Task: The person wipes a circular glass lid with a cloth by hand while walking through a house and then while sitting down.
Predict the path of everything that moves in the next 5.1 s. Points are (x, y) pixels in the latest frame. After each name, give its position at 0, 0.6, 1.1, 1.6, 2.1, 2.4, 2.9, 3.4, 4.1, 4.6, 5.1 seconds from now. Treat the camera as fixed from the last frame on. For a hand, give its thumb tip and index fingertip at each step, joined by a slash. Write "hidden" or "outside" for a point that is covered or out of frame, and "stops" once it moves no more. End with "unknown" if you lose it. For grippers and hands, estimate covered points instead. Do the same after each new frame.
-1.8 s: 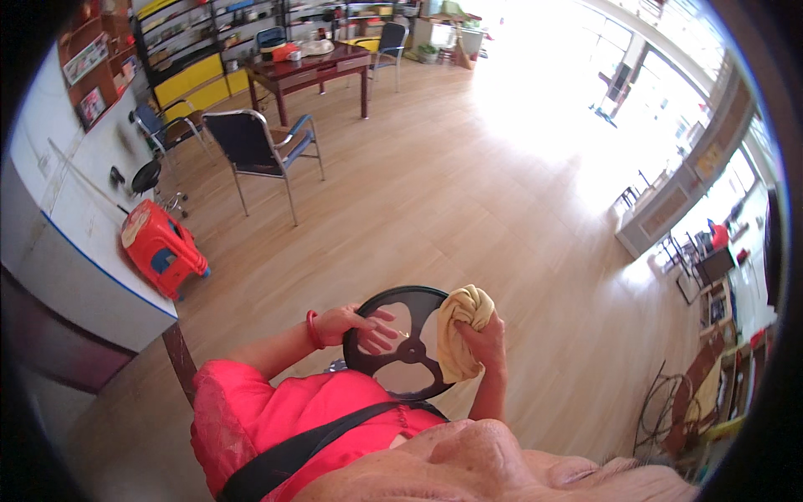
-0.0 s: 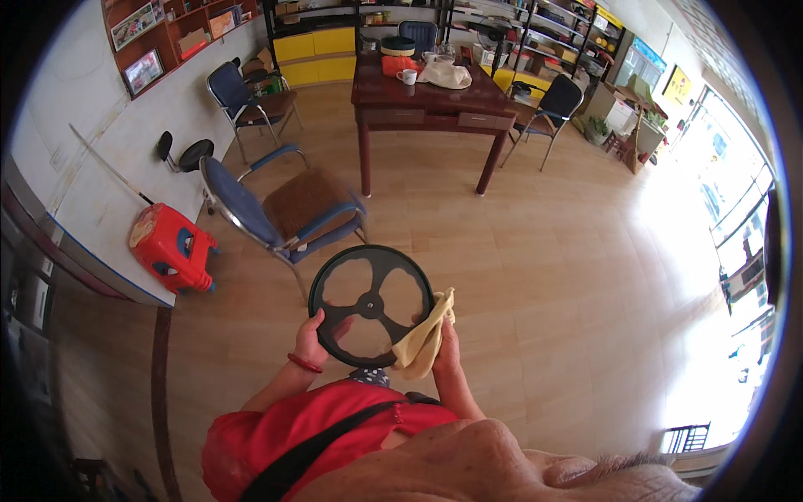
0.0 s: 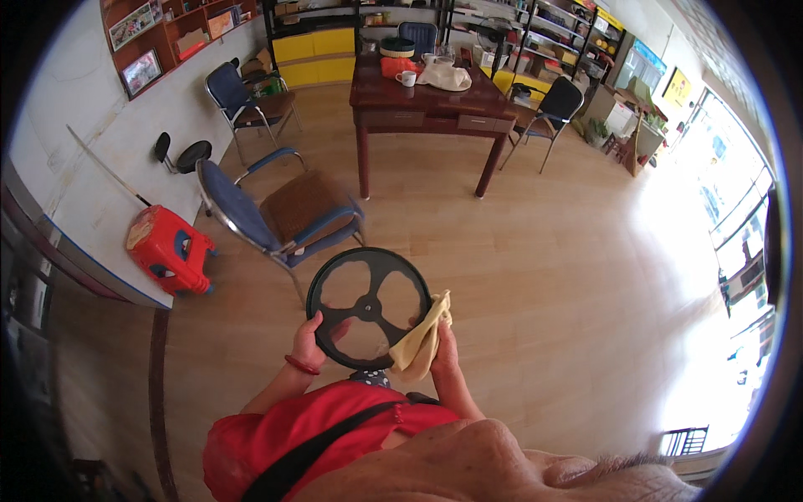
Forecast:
round glass lid with dark green frame: (368, 307) (443, 202) (441, 165) (363, 139) (342, 110) (331, 93) (324, 85) (311, 75) (306, 57) (350, 42) (384, 43)
pale yellow cloth: (422, 338) (472, 245) (475, 194) (397, 146) (373, 123) (357, 111) (339, 103) (323, 90) (320, 59) (352, 50) (380, 50)
left hand: (318, 312)/(329, 306) (411, 192)/(419, 192) (423, 169)/(424, 171) (348, 148)/(356, 150) (329, 111)/(332, 113) (319, 89)/(320, 94) (308, 79)/(312, 83) (298, 71)/(301, 74) (293, 61)/(297, 64) (339, 38)/(342, 41) (375, 39)/(377, 43)
right hand: (445, 317)/(429, 309) (482, 225)/(480, 219) (476, 174)/(472, 175) (395, 130)/(391, 129) (372, 110)/(368, 111) (357, 97)/(355, 99) (343, 94)/(346, 94) (328, 82)/(330, 83) (320, 55)/(323, 55) (355, 47)/(359, 48) (384, 46)/(388, 49)

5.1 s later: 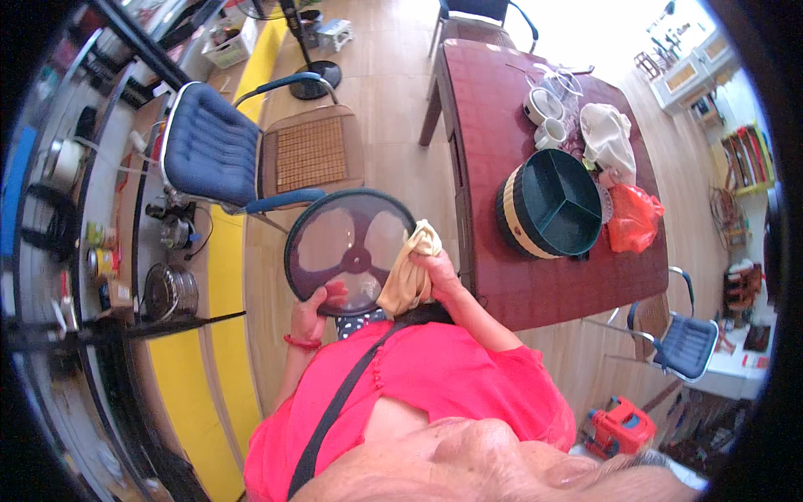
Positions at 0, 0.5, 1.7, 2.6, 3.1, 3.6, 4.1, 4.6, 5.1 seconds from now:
round glass lid with dark green frame: (353, 255) (395, 158) (438, 80) (442, 74) (431, 65) (395, 66) (379, 80) (362, 80) (358, 93)
pale yellow cloth: (409, 270) (439, 191) (486, 120) (486, 120) (485, 117) (487, 133) (483, 128) (388, 76) (383, 109)
left hand: (322, 288)/(333, 280) (357, 170)/(372, 176) (411, 68)/(417, 79) (416, 59)/(421, 72) (413, 42)/(418, 56) (389, 44)/(388, 54) (375, 65)/(372, 70) (364, 76)/(370, 77) (354, 86)/(358, 85)
right hand: (411, 256)/(411, 240) (447, 176)/(459, 164) (555, 77)/(551, 73) (579, 82)/(576, 79) (491, 125)/(499, 118) (485, 121)/(496, 120) (477, 116)/(490, 115) (377, 81)/(390, 73) (374, 104)/(386, 101)

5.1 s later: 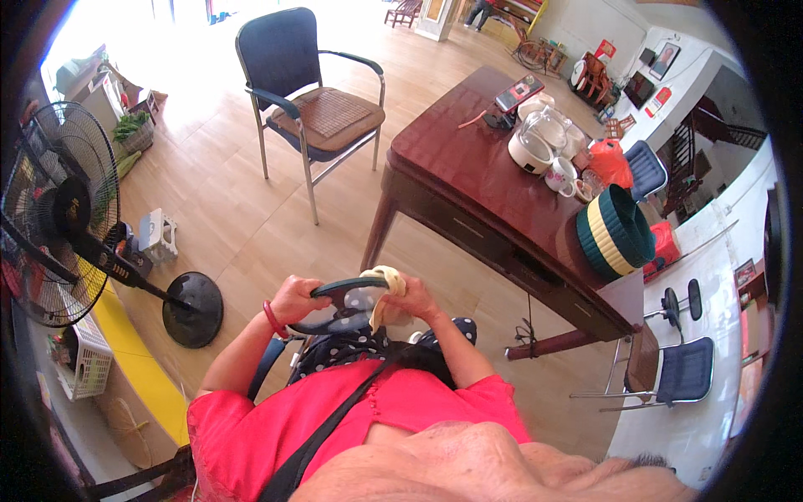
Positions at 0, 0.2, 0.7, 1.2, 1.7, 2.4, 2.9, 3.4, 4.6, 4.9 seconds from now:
round glass lid with dark green frame: (341, 306) (341, 310) (340, 299) (324, 306) (318, 302) (323, 307) (332, 296) (327, 315) (310, 271) (303, 299)
pale yellow cloth: (386, 294) (363, 291) (381, 293) (352, 284) (347, 279) (340, 277) (374, 273) (344, 296) (338, 296) (375, 280)
left hand: (327, 303)/(327, 296) (329, 320)/(329, 307) (316, 303)/(321, 302) (321, 307)/(320, 303) (318, 307)/(313, 299) (314, 304)/(313, 305) (317, 301)/(316, 298) (331, 316)/(323, 311) (283, 249)/(285, 250) (270, 249)/(281, 245)
right hand: (380, 299)/(382, 281) (364, 308)/(361, 287) (376, 293)/(377, 280) (355, 289)/(355, 273) (343, 291)/(342, 269) (335, 292)/(337, 266) (370, 273)/(373, 263) (345, 306)/(343, 291) (336, 294)/(337, 275) (397, 254)/(372, 248)

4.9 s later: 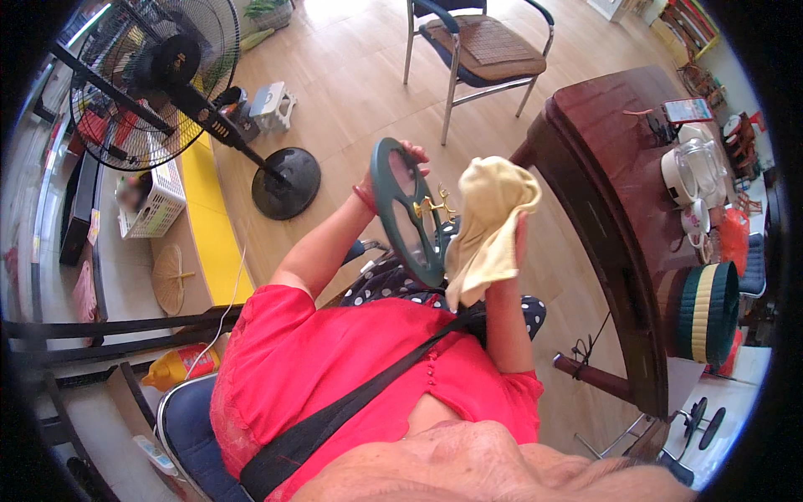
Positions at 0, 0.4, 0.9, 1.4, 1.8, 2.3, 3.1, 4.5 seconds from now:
round glass lid with dark green frame: (408, 211) (387, 241) (399, 241) (409, 240) (452, 219) (435, 237) (441, 236) (442, 243)
pale yellow cloth: (489, 226) (414, 213) (393, 210) (456, 204) (496, 233) (444, 198) (490, 227) (495, 228)
left hand: (394, 147)/(407, 148) (419, 170)/(440, 178) (427, 187)/(453, 201) (444, 203)/(470, 224) (421, 199)/(432, 185) (431, 235)/(448, 212) (417, 235)/(437, 218) (443, 233)/(446, 220)
right hand: (524, 211)/(501, 192) (403, 226)/(407, 197) (396, 234)/(378, 193) (451, 221)/(466, 176) (499, 219)/(522, 211) (431, 221)/(447, 189) (491, 216)/(494, 212) (504, 211)/(508, 204)

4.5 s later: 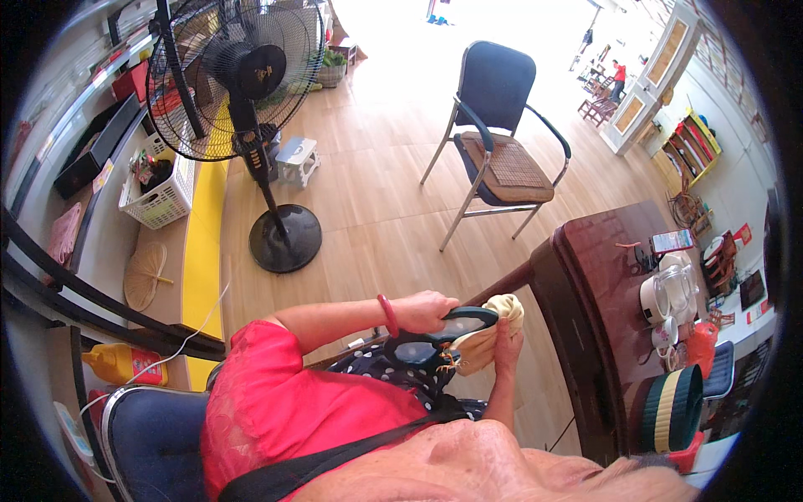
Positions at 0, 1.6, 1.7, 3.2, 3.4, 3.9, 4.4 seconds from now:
pale yellow cloth: (487, 331) (479, 317) (473, 317) (481, 326) (497, 346) (499, 340) (493, 333)
right hand: (499, 317)/(502, 312) (472, 327)/(489, 308) (467, 325)/(483, 306) (475, 326)/(492, 316) (500, 332)/(506, 327) (498, 330)/(501, 324) (481, 334)/(497, 319)

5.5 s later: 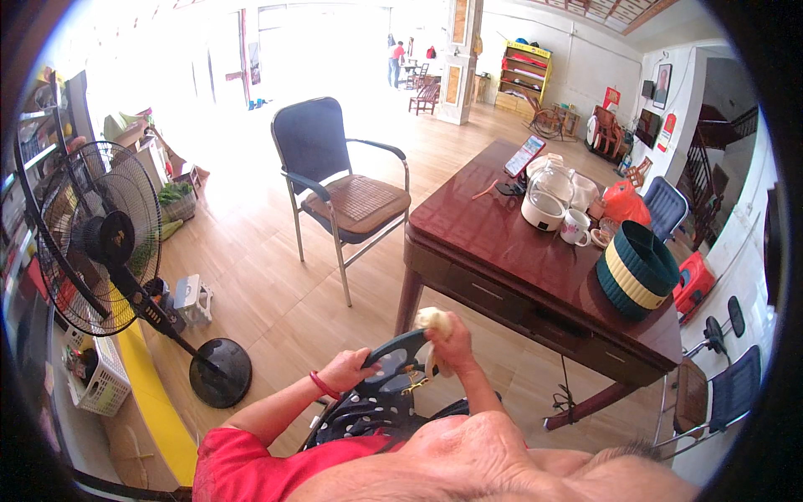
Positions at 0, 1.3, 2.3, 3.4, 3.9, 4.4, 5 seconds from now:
round glass lid with dark green frame: (394, 363) (383, 369) (373, 363) (371, 349) (358, 331) (368, 378) (365, 350)
pale yellow cloth: (434, 333) (400, 333) (404, 327) (353, 347) (376, 369) (375, 352) (401, 354)
left hand: (378, 369)/(374, 363) (367, 382)/(384, 363) (350, 379)/(366, 358) (335, 333)/(349, 333) (307, 318)/(330, 321) (331, 331)/(350, 345) (330, 342)/(344, 331)
right hand: (422, 332)/(429, 321) (390, 344)/(395, 329) (397, 326)/(402, 311) (348, 337)/(357, 320) (384, 376)/(377, 363) (364, 359)/(357, 345) (392, 331)/(405, 316)

